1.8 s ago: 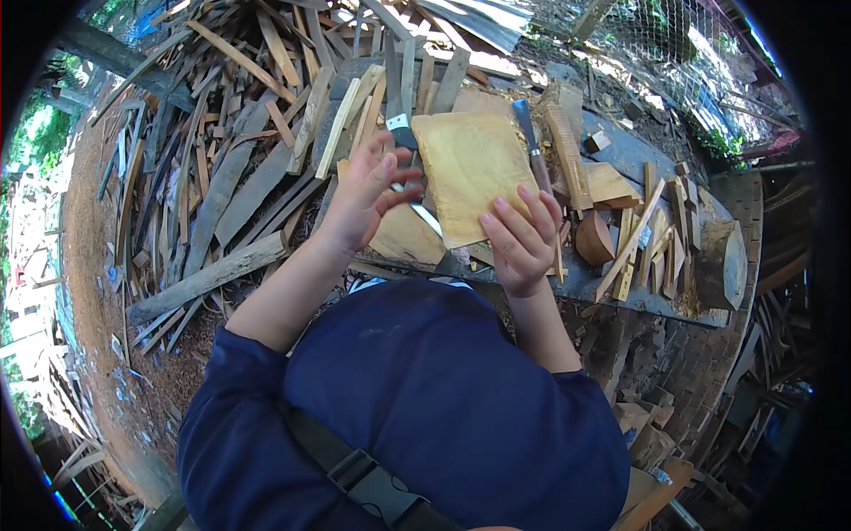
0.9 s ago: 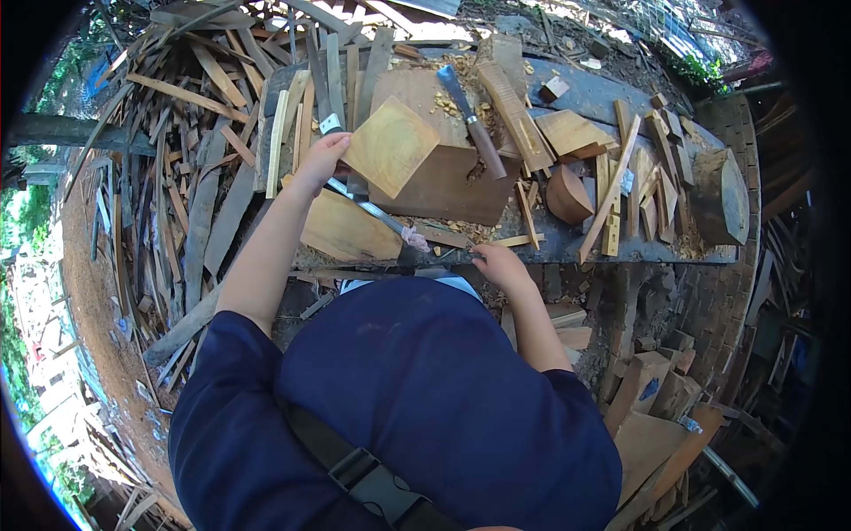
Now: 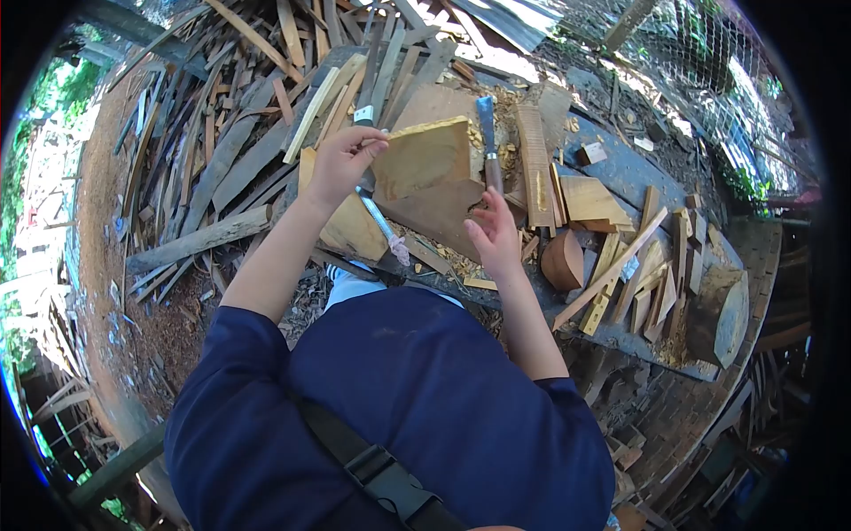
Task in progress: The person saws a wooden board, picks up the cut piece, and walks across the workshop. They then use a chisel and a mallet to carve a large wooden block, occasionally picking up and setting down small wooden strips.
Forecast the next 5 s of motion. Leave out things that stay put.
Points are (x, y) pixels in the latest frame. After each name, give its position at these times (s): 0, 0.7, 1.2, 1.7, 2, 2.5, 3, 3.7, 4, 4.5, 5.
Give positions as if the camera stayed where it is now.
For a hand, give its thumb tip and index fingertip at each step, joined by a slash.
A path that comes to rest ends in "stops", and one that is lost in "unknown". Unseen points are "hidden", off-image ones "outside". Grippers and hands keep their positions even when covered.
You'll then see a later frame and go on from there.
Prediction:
square yellow wooden board: (422, 158) (214, 302) (170, 385) (212, 351) (211, 286) (201, 336) (173, 382) (124, 402) (104, 394) (114, 382) (71, 417)
hand saw with black handle: (366, 101) (366, 101) (366, 101) (366, 101) (366, 101) (363, 86) (158, 150) (86, 299) (71, 318) (109, 257) (73, 319)
left hand: (382, 148)/(383, 139) (177, 315)/(183, 313) (163, 404)/(165, 396) (207, 359)/(206, 360) (205, 296)/(204, 294) (198, 344)/(199, 346) (170, 389)/(177, 392) (124, 406)/(129, 412) (104, 397)/(110, 404) (114, 387)/(119, 392) (75, 421)/(77, 423)
right hand: (467, 222)/(484, 193) (243, 276)/(248, 261) (170, 364)/(171, 355) (374, 181)/(396, 148) (369, 152)/(379, 118) (343, 129)/(358, 120) (152, 197)/(155, 188) (84, 303)/(87, 301) (71, 315)/(72, 311) (99, 272)/(101, 271) (64, 311)/(65, 311)

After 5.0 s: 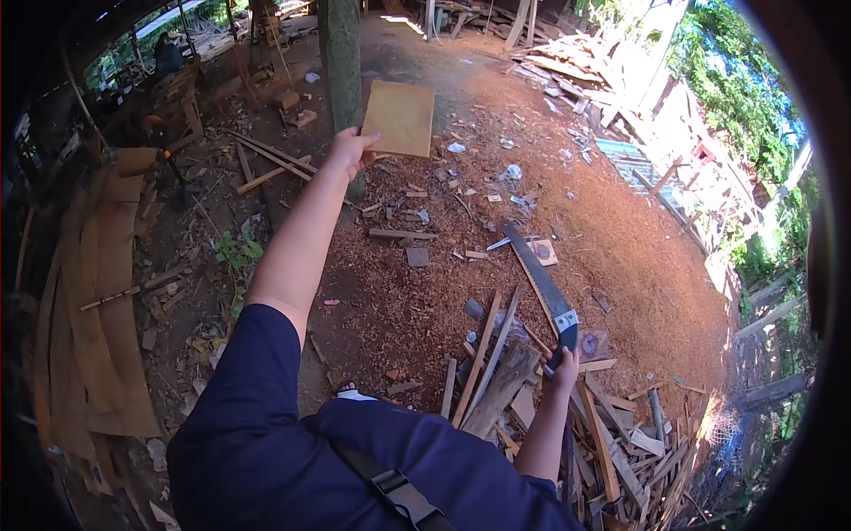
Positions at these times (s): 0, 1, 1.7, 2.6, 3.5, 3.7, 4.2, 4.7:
square yellow wooden board: (399, 119) (386, 360) (365, 359) (363, 397) (418, 299) (431, 270) (446, 476) (409, 353)
hand saw with black handle: (551, 299) (507, 445) (570, 176) hidden hidden hidden hidden hidden
left hand: (377, 133)/(375, 131) (373, 358)/(372, 359) (352, 360)/(351, 360) (338, 396)/(341, 392) (255, 437)/(254, 434) (266, 434)/(267, 429) (257, 447)/(255, 445) (332, 374)/(341, 351)
right hand: (566, 346)/(566, 340) (526, 447)/(521, 451) (606, 191)/(603, 192) (378, 391)/(379, 370) (430, 324)/(438, 317) (447, 294)/(458, 288) (452, 472)/(461, 471) (422, 389)/(435, 372)

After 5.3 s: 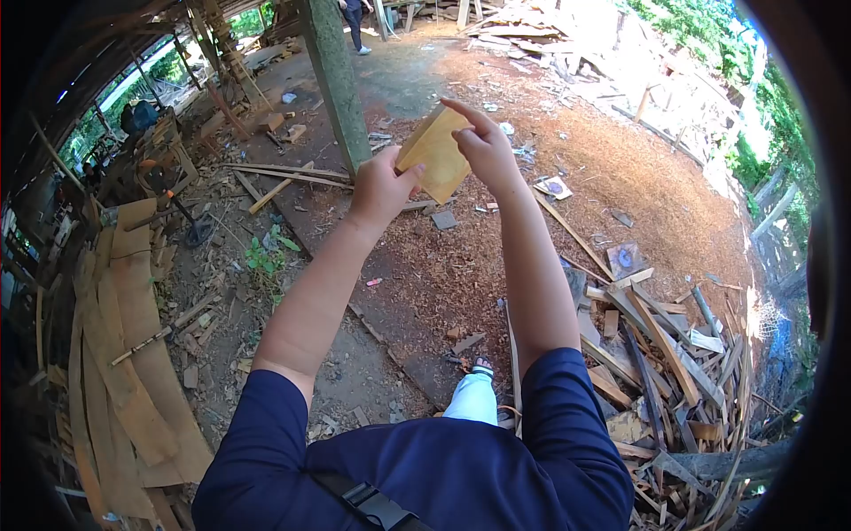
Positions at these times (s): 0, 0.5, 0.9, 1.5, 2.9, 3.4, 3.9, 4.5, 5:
square yellow wooden board: (437, 153) (437, 136) (463, 258) hidden (521, 308) hidden hidden hidden hidden
left hand: (421, 166)/(415, 163) (412, 157)/(410, 154) (421, 279)/(420, 273) (347, 437)/(338, 436) (368, 414)/(363, 412) (360, 412)/(355, 413) (340, 446)/(340, 442) (343, 422)/(334, 419) (348, 431)/(347, 426)
right hand: (458, 136)/(447, 105) (499, 171)/(489, 148) (489, 272)/(484, 263) (549, 421)/(548, 425) (529, 322)/(530, 316) (574, 189)/(566, 197) (492, 436)/(499, 434) (453, 464)/(457, 462) (462, 525)/(465, 518)

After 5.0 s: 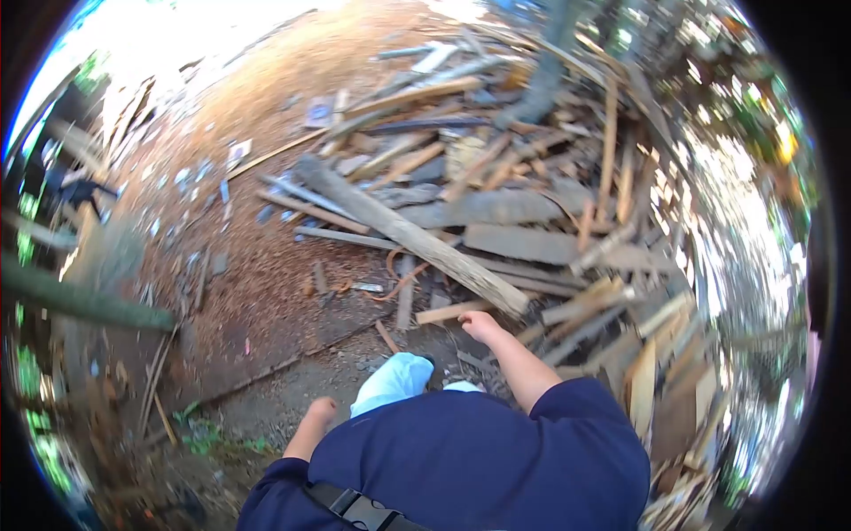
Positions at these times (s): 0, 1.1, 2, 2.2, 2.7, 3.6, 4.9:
long metal file with cloth-wrapped handle: hidden (653, 410) (654, 431) (656, 435) (599, 394) (636, 358) (664, 371)
left hand: (337, 409)/(334, 409) (456, 360)/(455, 363) (617, 424)/(617, 421) (536, 430)/(534, 425) (454, 447)/(450, 444) (505, 438)/(503, 434) (500, 440)/(495, 441)
right hand: (465, 323)/(460, 319) (557, 480)/(567, 476) (651, 438)/(652, 433) (652, 439)/(656, 430) (603, 411)/(601, 405) (617, 405)/(613, 402) (658, 394)/(647, 400)

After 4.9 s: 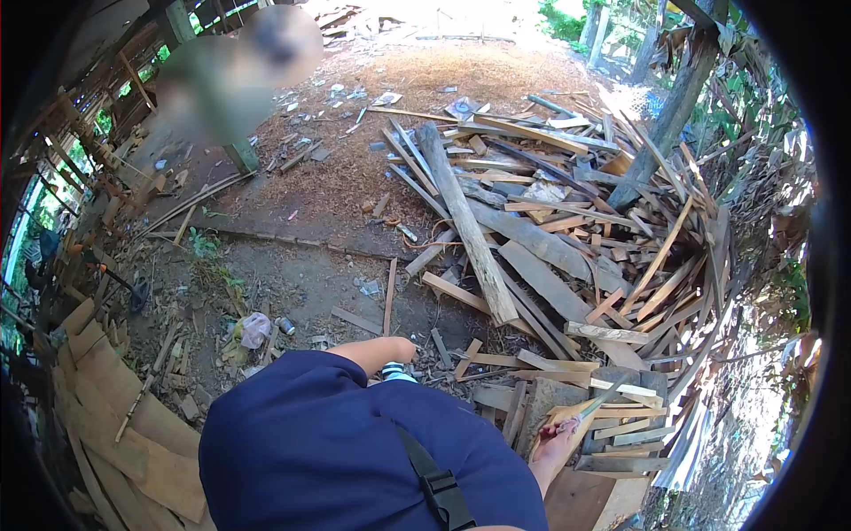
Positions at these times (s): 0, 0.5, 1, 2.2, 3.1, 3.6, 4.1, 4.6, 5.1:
long metal file with cloth-wrapped handle: (594, 405) (570, 435) (572, 431) (593, 499) outside stops
wide chisel with wooden handle: outside outside outside outside outside outside outside (581, 529) outside
left hand: (407, 363)/(402, 362) (412, 360)/(408, 357) (416, 360)/(412, 358) (536, 442)/(530, 437) (615, 525)/(617, 523) (619, 505)/(619, 501) (614, 501)/(612, 498) (609, 503)/(608, 501) (618, 511)/(614, 508)
right hand: (575, 423)/(561, 423) (569, 430)/(562, 430) (555, 428)/(549, 430) (554, 521)/(556, 520) outside outside outside outside outside

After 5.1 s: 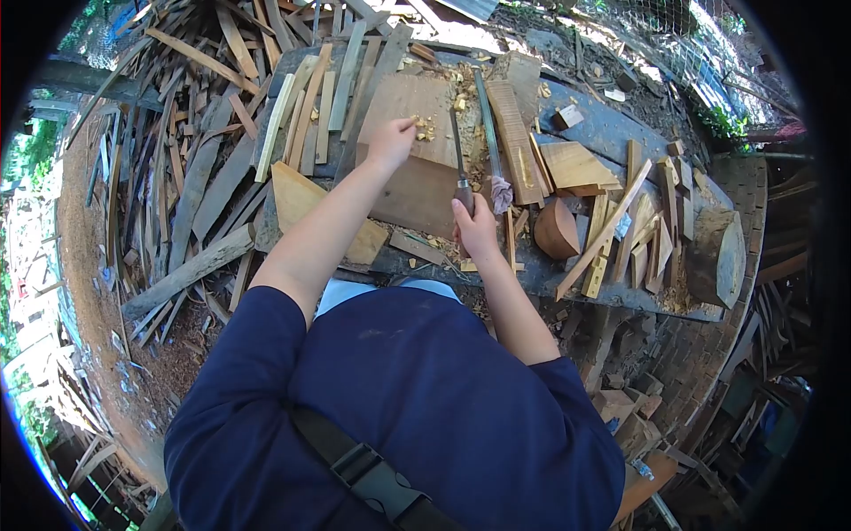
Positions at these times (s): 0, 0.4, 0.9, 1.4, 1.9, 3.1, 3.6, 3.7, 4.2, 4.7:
wide chisel with wooden handle: (461, 181) (488, 220) (493, 245) (545, 215) (538, 180) (510, 253) (507, 234) (501, 234) stops
short thin wooden strip: hidden hidden hidden hidden hidden (393, 206) (336, 224) (336, 231) (346, 219) (327, 227)
left hand: (416, 129)/(416, 131) (462, 124)/(455, 94) (440, 135)/(431, 114) (399, 243)/(404, 228) (337, 260)/(337, 251) (381, 240)/(383, 240) (351, 252)/(348, 245) (349, 258)/(347, 251) (355, 254)/(354, 246) (340, 259)/(338, 252)
right hand: (455, 202)/(459, 207) (478, 236)/(479, 238) (480, 266)/(486, 264) (526, 236)/(534, 237) (525, 202)/(536, 202) (489, 273)/(496, 279) (486, 248)/(498, 253) (482, 249)/(491, 251) (523, 231)/(528, 228) (544, 182)/(548, 180)

